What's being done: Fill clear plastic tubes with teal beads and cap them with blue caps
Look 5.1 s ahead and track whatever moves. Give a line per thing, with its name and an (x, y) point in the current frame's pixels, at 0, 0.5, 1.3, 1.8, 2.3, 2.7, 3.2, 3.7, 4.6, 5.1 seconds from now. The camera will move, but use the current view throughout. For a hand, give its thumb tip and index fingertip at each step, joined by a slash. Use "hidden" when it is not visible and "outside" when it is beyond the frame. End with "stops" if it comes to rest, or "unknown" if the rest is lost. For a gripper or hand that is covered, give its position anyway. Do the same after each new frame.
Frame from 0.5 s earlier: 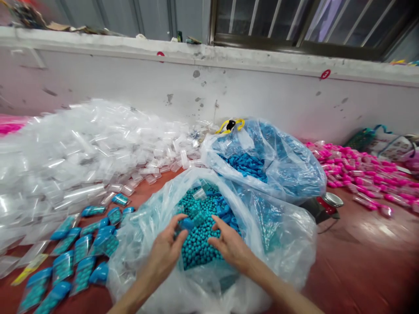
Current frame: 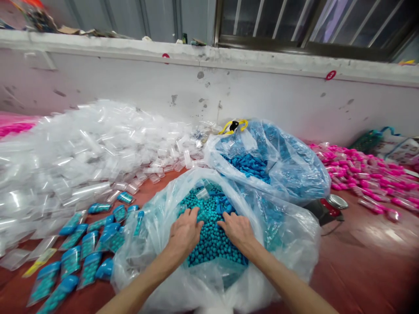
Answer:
clear bead tube with blue cap: hidden hidden (206, 226) (207, 227) (205, 228) (209, 226) (209, 236) (140, 213) (133, 215) (133, 215)
left hand: (199, 222)/(199, 213) (206, 232)/(209, 222) (211, 225)/(209, 223) (212, 225)/(211, 216) (212, 223)/(210, 218) (213, 226)/(210, 211) (217, 227)/(217, 222) (150, 212)/(147, 201) (203, 216)/(201, 212) (205, 218)/(205, 216)
right hand: (220, 223)/(225, 223) (222, 229)/(217, 215) (219, 220)/(212, 218) (218, 221)/(211, 226) (218, 228)/(211, 223) (209, 232)/(209, 211) (201, 251)/(207, 217) (227, 225)/(222, 219) (222, 230)/(217, 227) (217, 227)/(216, 227)

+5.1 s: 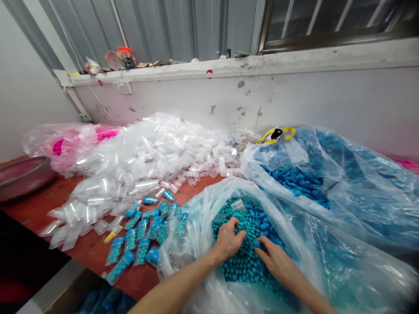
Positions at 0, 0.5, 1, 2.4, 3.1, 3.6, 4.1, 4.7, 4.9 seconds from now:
clear bead tube with blue cap: hidden (240, 235) (241, 240) (244, 245) (245, 247) (248, 250) (246, 253) (251, 255) (254, 255)
left hand: (243, 232)/(242, 229) (246, 227)/(242, 228) (248, 239)/(246, 238) (250, 248)/(248, 242) (254, 245)/(250, 233) (256, 250)/(254, 239) (257, 253)/(251, 242) (257, 259)/(258, 248) (259, 257)/(258, 247)
right hand: (257, 246)/(255, 245) (264, 246)/(262, 241) (260, 256)/(258, 253) (253, 246)/(246, 237) (256, 247)/(249, 249) (260, 252)/(253, 258) (260, 258)/(255, 269) (263, 261)/(258, 270) (266, 260)/(258, 266)

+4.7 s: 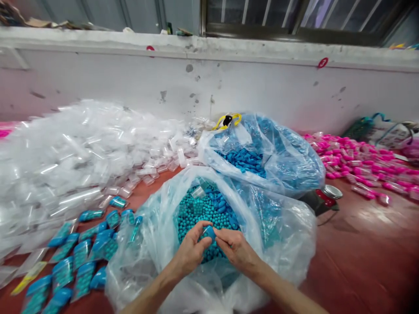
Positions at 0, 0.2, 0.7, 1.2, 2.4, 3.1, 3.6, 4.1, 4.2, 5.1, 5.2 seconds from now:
left hand: (212, 238)/(214, 228) (213, 236)/(213, 227) (208, 232)/(205, 227) (210, 233)/(208, 221) (215, 242)/(214, 231) (215, 247)/(214, 232) (212, 241)/(214, 237) (214, 242)/(216, 239) (213, 241)/(214, 236) (211, 238)/(210, 224) (211, 238)/(210, 226)
right hand: (216, 239)/(214, 248) (218, 237)/(213, 244) (219, 227)/(217, 220) (205, 277)/(209, 220) (215, 240)/(215, 234) (214, 237)/(217, 238) (210, 236)/(212, 237) (212, 237)/(213, 241) (212, 236)/(213, 239) (201, 268)/(207, 222) (201, 267)/(207, 222)

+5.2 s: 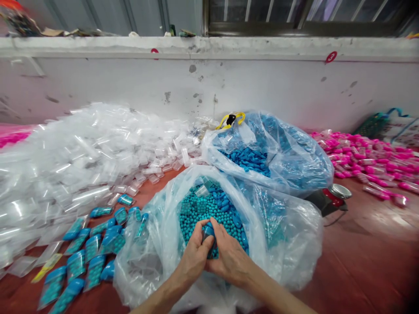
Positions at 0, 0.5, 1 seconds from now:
left hand: (214, 235)/(213, 223) (217, 231)/(216, 229) (205, 225)/(208, 219)
right hand: (204, 263)/(210, 220) (206, 257)/(209, 224) (216, 251)/(216, 215)

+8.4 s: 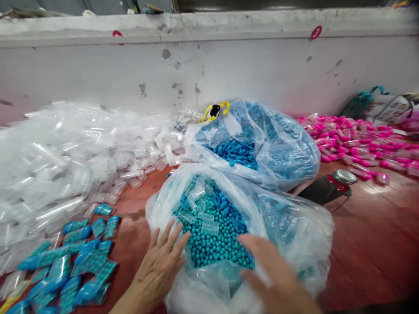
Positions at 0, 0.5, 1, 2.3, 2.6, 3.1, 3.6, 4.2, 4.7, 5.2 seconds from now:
plastic bag of teal beads: (232, 240) (225, 241) (219, 246) stops
clear plastic tube: hidden hidden hidden (199, 224) (200, 232) (203, 235) (206, 238) (206, 239) (205, 241) (205, 236)
clear plastic tube: hidden hidden hidden hidden hidden (195, 202) (205, 229) hidden hidden hidden
left hand: (174, 252)/(189, 235) (152, 267)/(162, 256) (198, 240)/(207, 227) (193, 232)/(196, 223) (199, 246)/(204, 228) (193, 252)/(199, 230) (193, 248)/(201, 223) (192, 251)/(197, 229) (199, 247)/(203, 224) (200, 246)/(203, 221)
right hand: (244, 267)/(238, 242) (195, 309)/(191, 288) (218, 235)/(211, 234) (212, 228)/(211, 223) (203, 236)/(202, 240) (201, 205)/(201, 202) (211, 236)/(199, 232) (185, 212)/(185, 205) (209, 234)/(202, 230) (208, 233)/(201, 227)

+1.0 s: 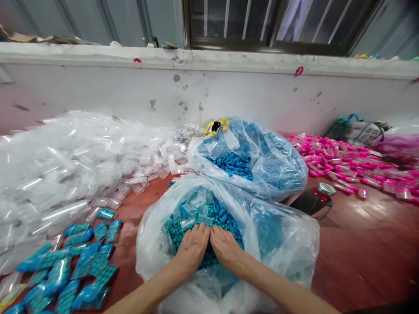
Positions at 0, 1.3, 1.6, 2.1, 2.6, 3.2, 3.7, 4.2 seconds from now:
clear plastic tube: hidden (199, 228) (200, 235) (203, 239) (205, 243) (205, 244) (205, 244) (204, 240)
clear plastic tube: hidden hidden hidden (196, 208) (204, 233) hidden hidden hidden
left hand: (198, 244)/(207, 232) (194, 235)/(196, 227) (200, 248)/(204, 231) (192, 257)/(199, 235) (193, 252)/(200, 228) (191, 256)/(197, 234) (198, 251)/(203, 229) (199, 249)/(203, 226)
right hand: (216, 239)/(210, 238) (212, 232)/(211, 226) (203, 239)/(202, 243) (202, 211)/(202, 208) (210, 240)/(199, 235) (186, 216)/(187, 210) (208, 238)/(202, 234) (207, 237)/(201, 232)

